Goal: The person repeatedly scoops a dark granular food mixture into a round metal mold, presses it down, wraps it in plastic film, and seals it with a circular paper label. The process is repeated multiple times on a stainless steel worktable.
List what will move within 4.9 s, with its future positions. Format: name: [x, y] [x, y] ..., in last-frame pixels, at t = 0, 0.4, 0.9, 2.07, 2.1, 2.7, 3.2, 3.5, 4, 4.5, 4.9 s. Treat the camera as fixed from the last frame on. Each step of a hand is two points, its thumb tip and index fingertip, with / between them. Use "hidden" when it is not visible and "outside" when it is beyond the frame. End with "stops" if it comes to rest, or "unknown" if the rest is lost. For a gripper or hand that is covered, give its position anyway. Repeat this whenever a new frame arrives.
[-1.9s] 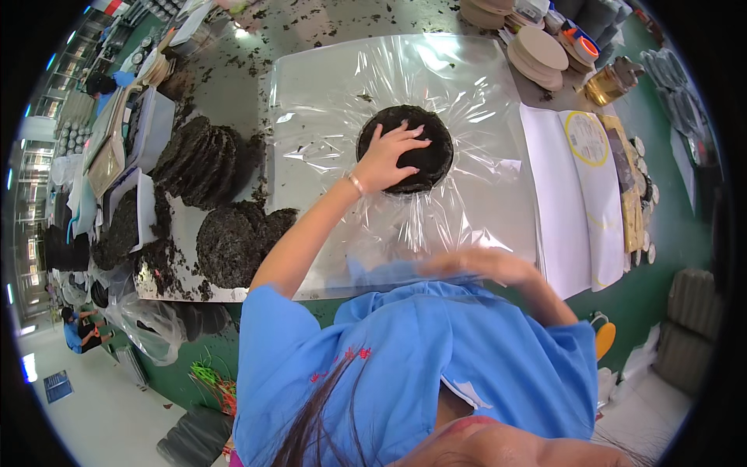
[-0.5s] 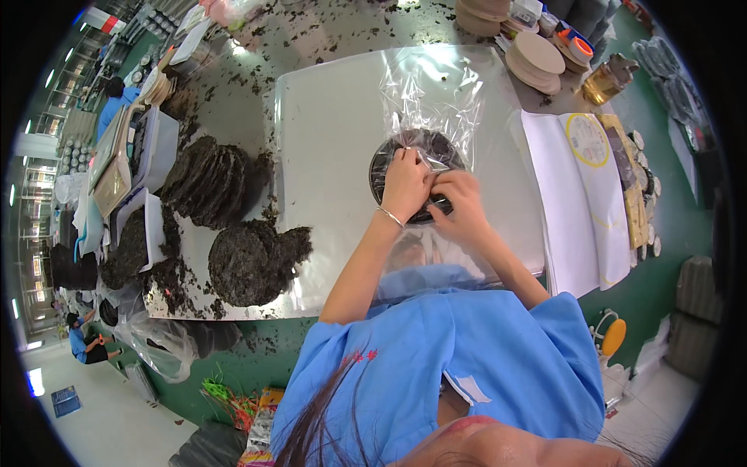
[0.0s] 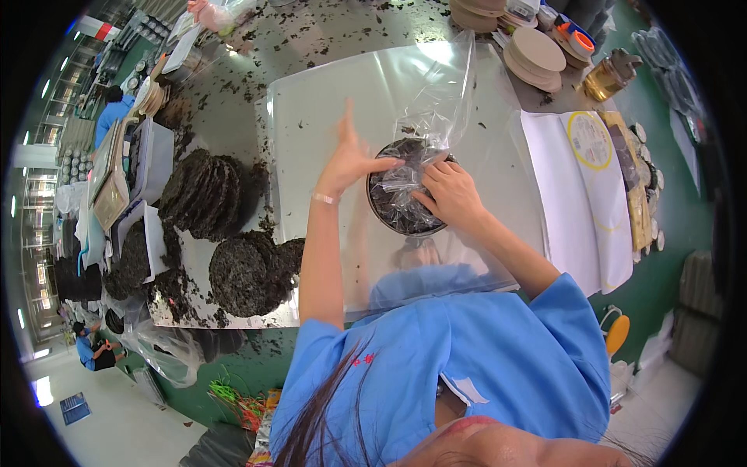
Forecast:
round metal ring mold: [413, 187] [413, 187] [413, 187] [413, 187] [413, 187] [413, 187] [413, 187] [413, 187] [413, 187] [413, 187] [447, 232]
dark seaweed cake: [413, 184] [416, 185] [414, 179] [414, 180] [414, 180] [416, 181] [417, 184] [415, 182] [419, 189] [679, 161] hidden
clear plastic film sheet: [418, 169] [418, 182] [414, 179] [416, 178] [416, 178] [416, 181] [418, 183] [416, 182] [420, 187] [679, 160] hidden
round yellow-rimmed label: [589, 140] [589, 140] [589, 140] [595, 137] [594, 134] [414, 177] [405, 181] [408, 187] [420, 200] [684, 168] hidden
left hand: [390, 148]/[368, 118] [409, 181]/[417, 177] [420, 172]/[416, 153] [422, 176]/[420, 174] [422, 176]/[421, 173] [421, 179]/[398, 159] [382, 175]/[368, 158] [383, 170]/[377, 159] [364, 179]/[375, 177] [414, 225]/[404, 204] [443, 290]/[433, 273]
right hand: [416, 194]/[425, 181] [414, 207]/[435, 163] [419, 181]/[420, 166] [586, 144]/[586, 139] [589, 143]/[588, 139] [438, 203]/[422, 183] [388, 188]/[384, 154] [412, 192]/[425, 144] [443, 169]/[445, 135] [521, 232]/[522, 171] [486, 263]/[476, 251]

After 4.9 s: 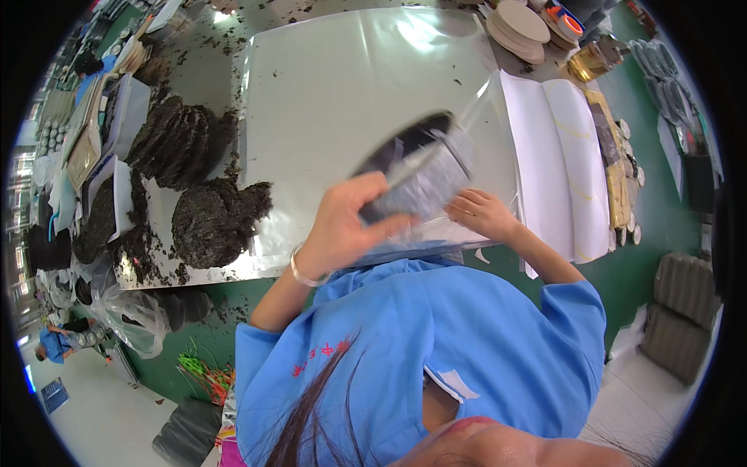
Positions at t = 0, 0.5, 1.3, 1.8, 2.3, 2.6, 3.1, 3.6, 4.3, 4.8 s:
round metal ring mold: [414, 169] [366, 107] stops
round cardboard disc: hidden [510, 16] [529, 24] outside [325, 89] hidden hidden hidden hidden hidden
dark seaweed disc: [203, 226] [203, 226] [203, 226] [197, 227] [163, 191] [348, 79] [366, 96] [389, 108] hidden hidden
dark seaweed disc: hidden hidden hidden hidden [193, 228] [193, 228] [193, 228] [197, 234] [352, 88] [380, 108]
left hand: [408, 227]/[397, 209] [441, 266]/[460, 224] [345, 173]/[328, 124] [234, 234]/[213, 217] [174, 229]/[161, 215] [325, 96]/[324, 87] [371, 129]/[370, 93] [235, 232]/[206, 206] [331, 97]/[323, 80] [402, 147]/[410, 94]
right hand: [456, 219]/[445, 205] [445, 179]/[431, 168] [539, 45]/[540, 33] [474, 18]/[467, 12] [391, 113]/[384, 102] [406, 98]/[396, 68] [397, 115]/[384, 90] [420, 130]/[400, 97] [377, 86]/[396, 28] [421, 144]/[414, 118]

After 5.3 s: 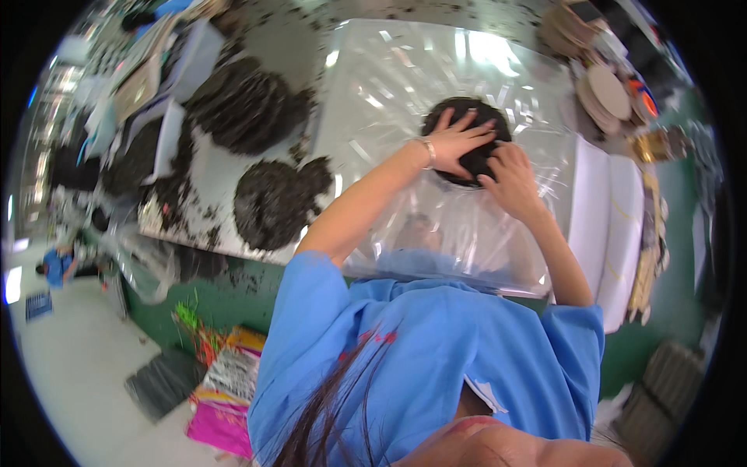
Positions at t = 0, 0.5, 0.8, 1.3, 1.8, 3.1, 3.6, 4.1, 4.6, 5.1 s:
clear plastic film sheet: [458, 152] [458, 152] [459, 154] [455, 145] [473, 137] [461, 157] [447, 143] [443, 137] stops
torn seaweed scrap: [314, 177] [301, 172] [417, 140] [435, 148] hidden hidden hidden hidden hidden hidden
white label backing sheet: [624, 236] [624, 236] [624, 236] [624, 236] [624, 236] [624, 236] [626, 242] [615, 239] [624, 243] [584, 236]
left hand: [466, 178]/[493, 136] [306, 186]/[289, 151] [459, 155]/[465, 131] [451, 273]/[475, 250] [489, 150]/[486, 124] [465, 154]/[479, 129] [459, 146]/[465, 141] [460, 144]/[465, 140] stops
right hand: [484, 177]/[492, 163] [482, 304]/[463, 285] [479, 277]/[495, 239] [453, 165]/[463, 168] [464, 176]/[468, 175] [467, 159]/[470, 152] [614, 259]/[629, 273] [604, 304]/[613, 321] [613, 316]/[615, 312] [589, 310]/[597, 302]

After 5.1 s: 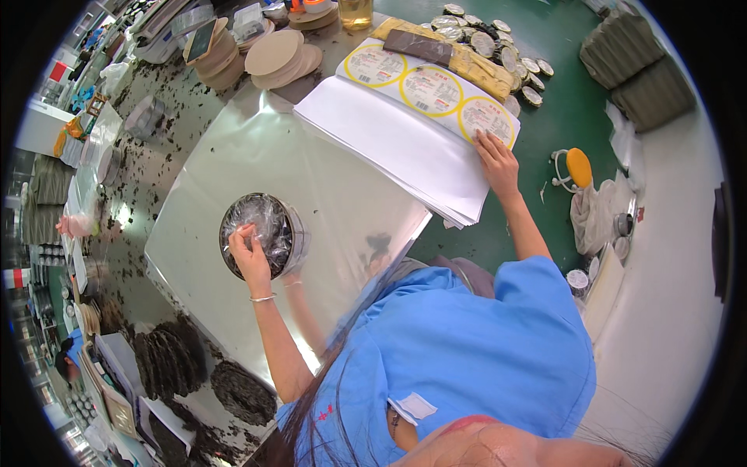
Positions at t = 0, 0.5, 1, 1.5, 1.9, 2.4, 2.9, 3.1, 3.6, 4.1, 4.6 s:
round metal ring mold: [261, 237] [261, 237] [261, 237] [261, 237] [261, 237] [261, 237] [261, 237] [261, 237] [265, 256] [326, 290] [333, 285]
clear plastic film sheet: [257, 233] [257, 233] [262, 233] [260, 234] [267, 230] [267, 233] [263, 200] outside hidden hidden hidden
dark seaweed disc: [257, 236] [257, 235] [263, 234] [261, 235] [268, 231] [268, 233] [264, 200] outside hidden hidden hidden
round yellow-rimmed label: [487, 123] [488, 118] [268, 156] [258, 226] [263, 230] [267, 228] [263, 199] outside hidden hidden hidden
clear plastic film sheet: hidden hidden hidden hidden hidden hidden hidden [262, 257] [278, 260] [275, 260] [273, 257]
left hand: [254, 234]/[252, 229] [255, 235]/[253, 229] [263, 229]/[254, 230] [248, 231]/[242, 220] [240, 242]/[230, 237] [226, 252]/[229, 242] [223, 274]/[228, 272] [245, 278]/[222, 280] [289, 278]/[279, 274] [353, 323]/[340, 314] [364, 305]/[348, 297]
right hand: [483, 153]/[477, 140] [490, 138]/[489, 131] [305, 189]/[270, 189] [250, 226]/[229, 212] [256, 250]/[232, 224] [268, 198]/[269, 175] [268, 167]/[266, 136] [356, 75]/[338, 74] [371, 238]/[368, 233] [321, 222]/[322, 217] [265, 232]/[273, 227]

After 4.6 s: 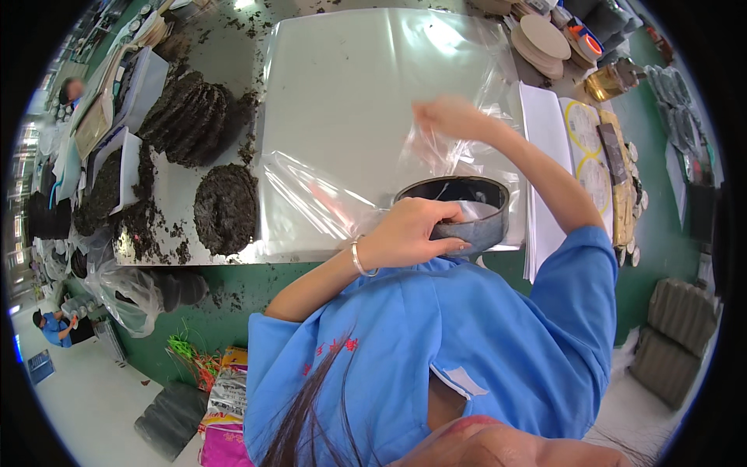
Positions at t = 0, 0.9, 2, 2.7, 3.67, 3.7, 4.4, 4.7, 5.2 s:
round metal ring mold: [453, 216] [404, 140] [369, 113] stops
clear plastic film sheet: [391, 140] [364, 123] [383, 120] stops
round cardboard disc: [544, 37] [544, 37] [538, 35] [383, 100] hidden hidden hidden hidden hidden
dark seaweed disc: [225, 209] [225, 209] [223, 214] [196, 165] [378, 104] [379, 105] [412, 115] [403, 122] [403, 122]
dark seaweed disc: hidden hidden hidden [228, 200] [228, 200] [228, 200] [225, 201] [243, 127] [410, 76]
left hand: [464, 255]/[455, 237] [436, 187]/[434, 171] [260, 216]/[222, 209] [222, 196]/[195, 176] [383, 138]/[373, 107] [383, 139]/[374, 106] [252, 216]/[232, 191] [225, 150]/[218, 130] [384, 104]/[391, 83]
right hand: [420, 119]/[426, 123] [461, 96]/[455, 92] [534, 53]/[537, 42] [405, 128]/[400, 123] [416, 123]/[402, 92] [412, 119]/[399, 85] [437, 138]/[422, 105] [397, 102]/[394, 54] [422, 81]/[435, 38]

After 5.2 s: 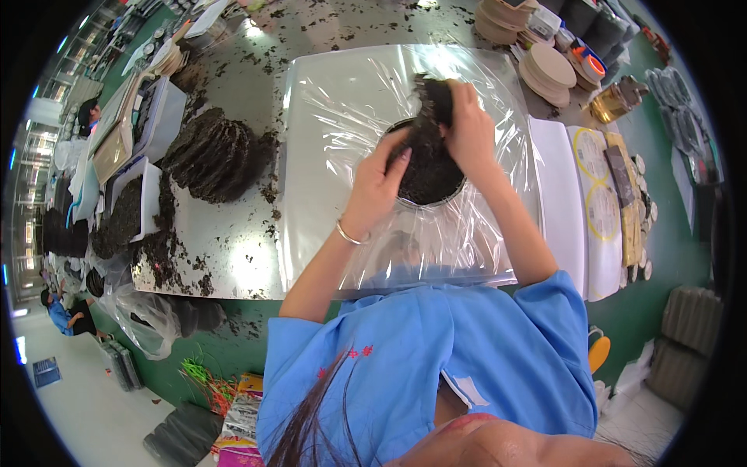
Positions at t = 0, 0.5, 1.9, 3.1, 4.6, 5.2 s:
clear plastic film sheet: [418, 163] [418, 163] [426, 160] [435, 148] [428, 164] [427, 165]
dark seaweed disc: [427, 123] [419, 158] [427, 160] [426, 171] [422, 167] [421, 168]
left hand: [405, 155]/[411, 133] [428, 198]/[432, 156] [420, 148]/[427, 116] [405, 175]/[411, 147] [424, 166]/[425, 161] [426, 166]/[424, 163]
right hand: [438, 125]/[450, 83] [466, 188]/[452, 173] [413, 217]/[428, 158] [431, 180]/[437, 163] [587, 224]/[593, 212] [593, 219]/[593, 214]

